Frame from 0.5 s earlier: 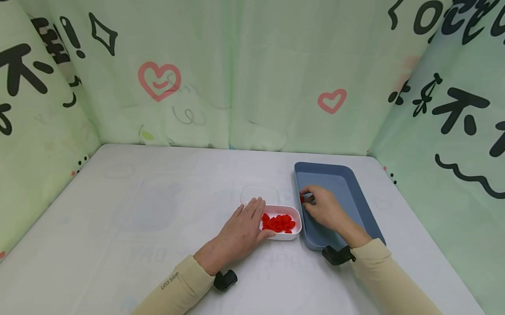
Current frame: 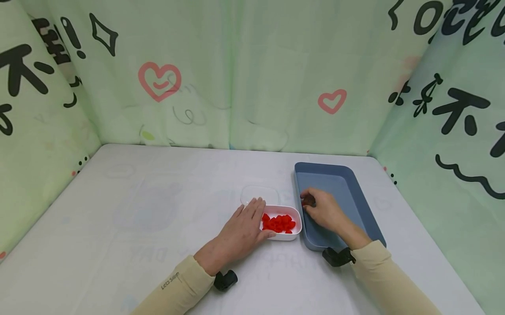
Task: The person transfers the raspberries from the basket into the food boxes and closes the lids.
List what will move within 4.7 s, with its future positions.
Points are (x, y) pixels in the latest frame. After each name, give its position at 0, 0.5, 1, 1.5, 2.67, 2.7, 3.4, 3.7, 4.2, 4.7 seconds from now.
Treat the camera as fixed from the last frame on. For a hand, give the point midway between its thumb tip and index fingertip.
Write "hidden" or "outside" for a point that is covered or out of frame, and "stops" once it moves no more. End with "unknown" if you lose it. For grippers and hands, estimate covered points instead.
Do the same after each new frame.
right hand: (308, 201) (308, 202) (311, 202) (308, 199) (299, 207) (299, 206) (291, 192) (285, 193) (283, 195) (285, 189)

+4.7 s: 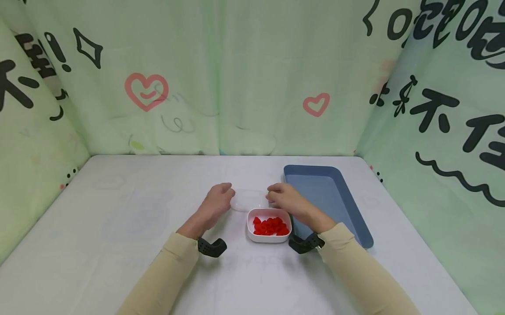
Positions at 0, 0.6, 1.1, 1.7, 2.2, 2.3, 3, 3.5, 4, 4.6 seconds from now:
clear plastic lid: (250, 200) (256, 191) (263, 193) (270, 210) (269, 221) (270, 222) (274, 223) (270, 222) (269, 223) hidden
left hand: (240, 187) (244, 184) (254, 191) (259, 210) (258, 222) (262, 222) (273, 225) stops
right hand: (274, 192) (280, 185) (287, 188) (294, 208) (296, 221) (294, 222) (283, 222) stops

